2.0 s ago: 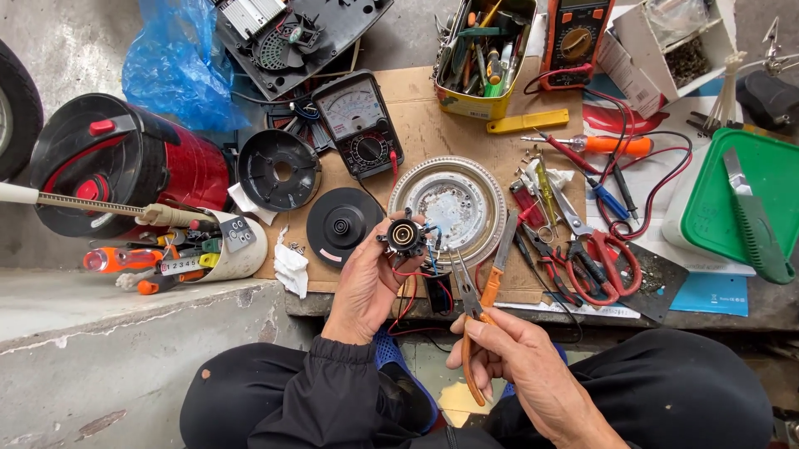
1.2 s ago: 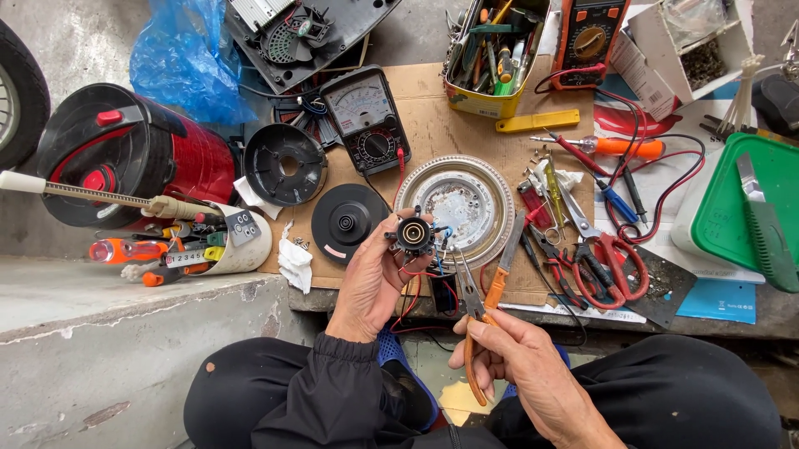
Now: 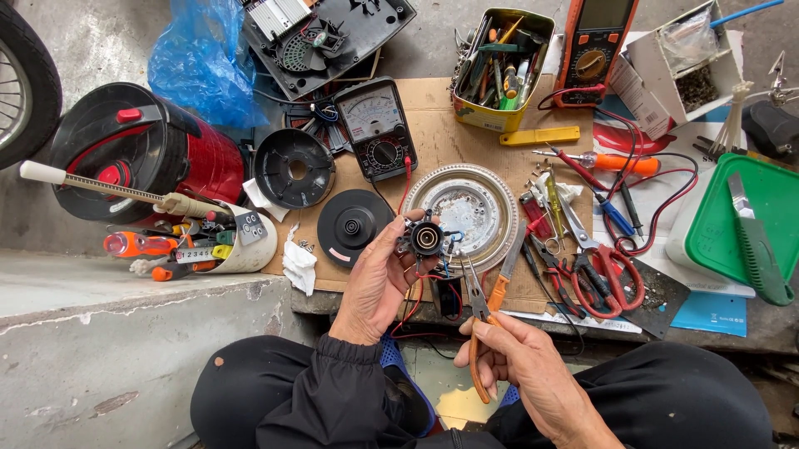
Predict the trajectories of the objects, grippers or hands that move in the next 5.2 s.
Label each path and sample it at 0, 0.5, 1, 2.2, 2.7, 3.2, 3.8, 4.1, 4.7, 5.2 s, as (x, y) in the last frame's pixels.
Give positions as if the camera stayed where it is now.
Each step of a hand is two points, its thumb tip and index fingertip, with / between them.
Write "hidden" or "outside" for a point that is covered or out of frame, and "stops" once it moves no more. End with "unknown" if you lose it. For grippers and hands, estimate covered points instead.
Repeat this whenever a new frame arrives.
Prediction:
orange-handled needle-nose pliers: (481, 312) (480, 312) (477, 310) (451, 296) (461, 283) (466, 279) (467, 276) (484, 316) (566, 267) (621, 234)
thin yellow-green screwdriver: (554, 201) (554, 201) (554, 201) (554, 201) (554, 201) (554, 201) (554, 201) (554, 201) (554, 201) (571, 203)
left hand: (398, 226)/(418, 210) (398, 226)/(418, 212) (399, 226)/(417, 212) (409, 237)/(410, 216) (414, 244)/(411, 218) (419, 247)/(414, 220) (420, 245)/(416, 219) (412, 231)/(416, 216) (428, 227)/(420, 215) (414, 226)/(416, 222)
right hand: (483, 324)/(462, 334) (482, 325)/(462, 335) (480, 325)/(460, 335) (460, 303)/(425, 316) (467, 292)/(441, 312) (471, 286)/(442, 306) (473, 286)/(445, 305) (486, 326)/(458, 347) (592, 253)/(600, 256) (560, 188)/(566, 186)

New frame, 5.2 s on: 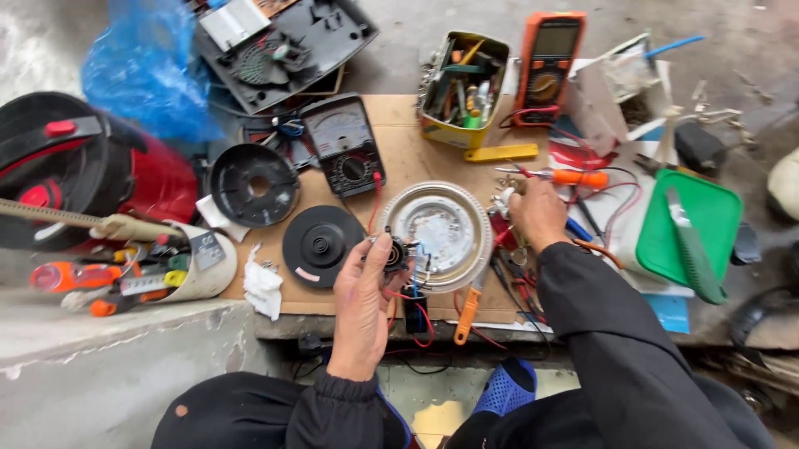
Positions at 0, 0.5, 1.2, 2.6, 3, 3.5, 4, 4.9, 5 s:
thin yellow-green screwdriver: (535, 213) (548, 215) (456, 244) (432, 257) (427, 262) (423, 262) stops
left hand: (384, 239)/(385, 234) (381, 231)/(387, 231) (380, 236)/(398, 214) (380, 231)/(392, 217) (381, 229)/(394, 217) (374, 227)/(393, 225) (377, 227)/(394, 229) stops
right hand: (516, 197)/(521, 195) (571, 187)/(574, 166) (473, 277)/(448, 258) (444, 279)/(429, 254) (440, 280)/(430, 259) (436, 278)/(426, 257) (436, 278)/(422, 259) stops

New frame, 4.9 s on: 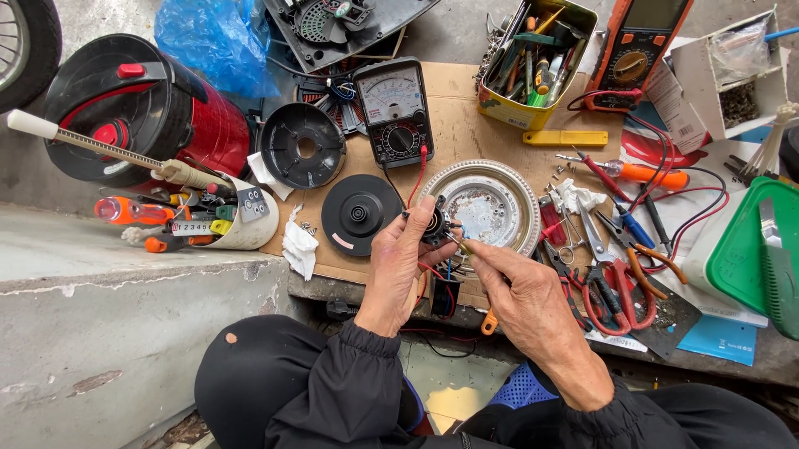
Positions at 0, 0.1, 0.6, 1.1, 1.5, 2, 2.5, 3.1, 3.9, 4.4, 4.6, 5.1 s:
black round kettle connector with wires: (432, 224) (431, 225) (434, 223) (434, 223) (437, 230) (439, 218) (447, 215) (461, 214) (472, 218) (474, 225) (464, 224) (452, 223)
thin yellow-green screwdriver: (463, 247) (462, 248) (461, 245) (460, 245) (484, 258) (455, 202) (462, 187) (502, 202) (537, 214) (534, 230) (521, 236) (519, 277)
upturned steel kettle with black handle: (479, 216) (479, 216) (479, 216) (479, 216) (479, 216) (479, 216) (479, 216) (476, 214) (467, 214) (467, 214) (464, 211) (460, 213)
left hand: (426, 205)/(442, 212) (425, 205)/(441, 213) (432, 202)/(440, 201) (435, 200)/(440, 202) (441, 217)/(451, 210) (467, 224)/(455, 202) (470, 232)/(457, 204) (487, 245)/(469, 164) (434, 256)/(467, 252) (464, 223)/(476, 234) (463, 215)/(466, 228) (453, 212)/(450, 226)
right hand: (477, 266)/(464, 241) (475, 266)/(464, 240) (474, 257)/(459, 236) (473, 256)/(460, 237) (496, 277)/(494, 259) (475, 209)/(465, 202) (469, 194)/(468, 210) (475, 217)/(479, 205) (492, 219)/(502, 214) (491, 223)/(504, 228) (480, 227)/(491, 234) (523, 237)/(498, 232)

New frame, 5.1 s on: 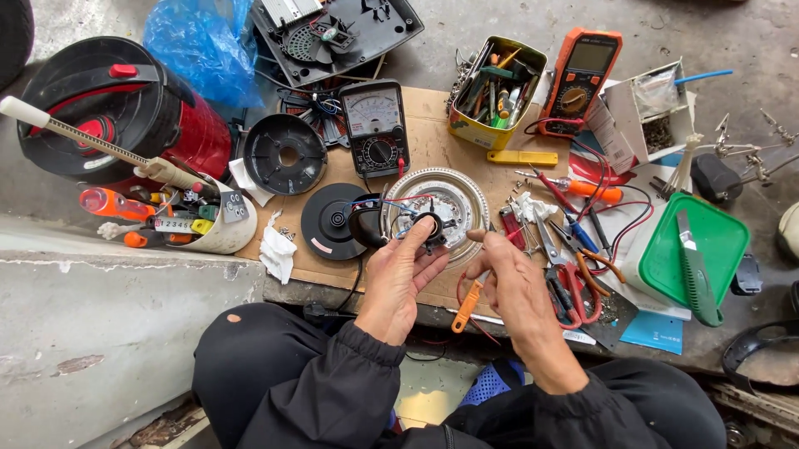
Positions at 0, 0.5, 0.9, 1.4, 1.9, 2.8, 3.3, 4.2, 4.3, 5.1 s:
black round kettle connector with wires: (427, 228) (424, 230) (425, 232) (426, 233) (422, 231) (425, 229) (437, 225) (448, 213) (445, 212) (433, 207)
left hand: (430, 217)/(425, 232) (424, 217)/(421, 230) (424, 210)/(429, 225) (425, 210)/(429, 226) (425, 212)/(428, 226) (428, 212)/(431, 226) (430, 213)/(444, 224) (436, 224)/(441, 227) (415, 220)/(432, 227) (407, 166)/(422, 154)
right hand: (490, 236)/(467, 236) (466, 269)/(445, 240) (461, 270)/(438, 239) (459, 269)/(440, 241) (453, 264)/(435, 243) (453, 264)/(435, 242) (513, 259)/(504, 244) (453, 236)/(435, 196) (449, 235)/(435, 193) (458, 211)/(419, 184)

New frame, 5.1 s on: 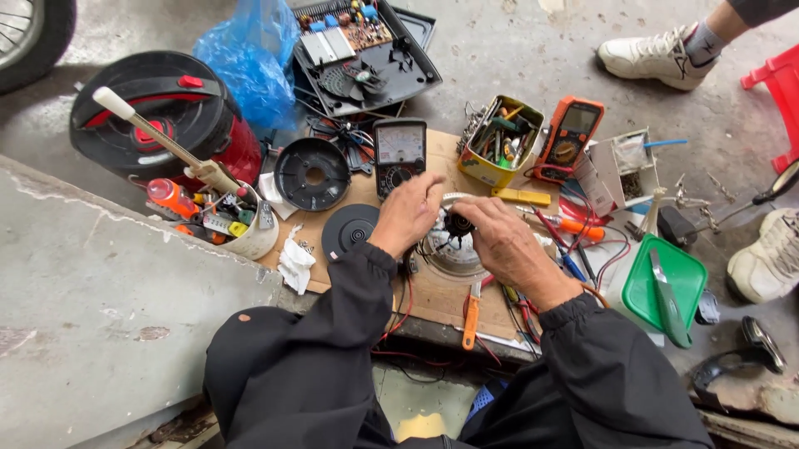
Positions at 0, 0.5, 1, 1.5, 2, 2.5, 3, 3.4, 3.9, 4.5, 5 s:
black round kettle connector with wires: (458, 222) (425, 230) (449, 219) (456, 229) (459, 232) (458, 233) (459, 232) (457, 233) (457, 230) (460, 227) (465, 232)
small perforated metal plate: hidden hidden hidden (455, 226) (457, 229) (456, 230) (456, 229) (454, 230) (450, 227) (443, 225) (445, 203)
left hand: (435, 188)/(446, 179) (412, 222)/(412, 230) (436, 228)/(443, 204) (461, 250)/(465, 203) (467, 249)/(460, 214) (467, 249)/(457, 215) (468, 248)/(456, 218) (465, 248)/(454, 216) (467, 247)/(454, 214) (464, 242)/(456, 207) (457, 212)/(439, 191)
right hand: (479, 226)/(447, 202) (449, 236)/(440, 206) (454, 237)/(454, 207) (475, 241)/(472, 212) (472, 240)/(468, 213) (473, 241)/(467, 216) (472, 241)/(466, 218) (473, 241)/(466, 217) (471, 240)/(467, 217) (474, 239)/(469, 215) (478, 241)/(472, 217)

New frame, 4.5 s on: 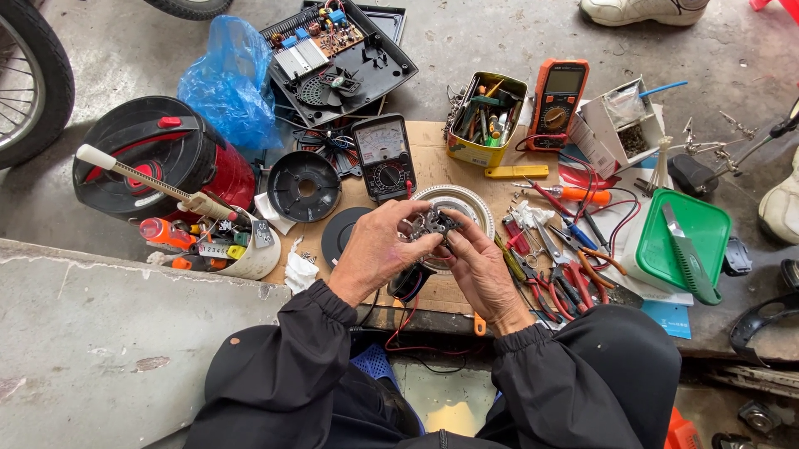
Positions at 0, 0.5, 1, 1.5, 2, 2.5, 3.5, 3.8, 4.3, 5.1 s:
black round kettle connector with wires: (436, 224) (444, 229) (441, 233) (440, 230) (438, 228) (442, 231) (466, 256) (466, 250) (468, 237) (467, 235)
small perforated metal plate: (417, 226) (414, 204) (406, 204) (398, 217) (384, 192) (392, 201) (374, 213) hidden hidden hidden
left hand: (438, 239)/(429, 206) (424, 211)/(409, 193) (419, 211)/(405, 196) (406, 234)/(407, 196) (383, 207)/(385, 170) (383, 216)/(396, 182) (358, 205)/(372, 193) (411, 192)/(408, 205) (419, 220)/(418, 213) (421, 219)/(412, 210)
right hand: (453, 235)/(447, 211) (457, 236)/(450, 212) (457, 238)/(449, 213) (459, 236)/(451, 213) (459, 234)/(450, 211) (460, 240)/(451, 217) (475, 271)/(480, 246) (477, 262)/(481, 238) (482, 248)/(481, 229) (479, 243)/(481, 228)

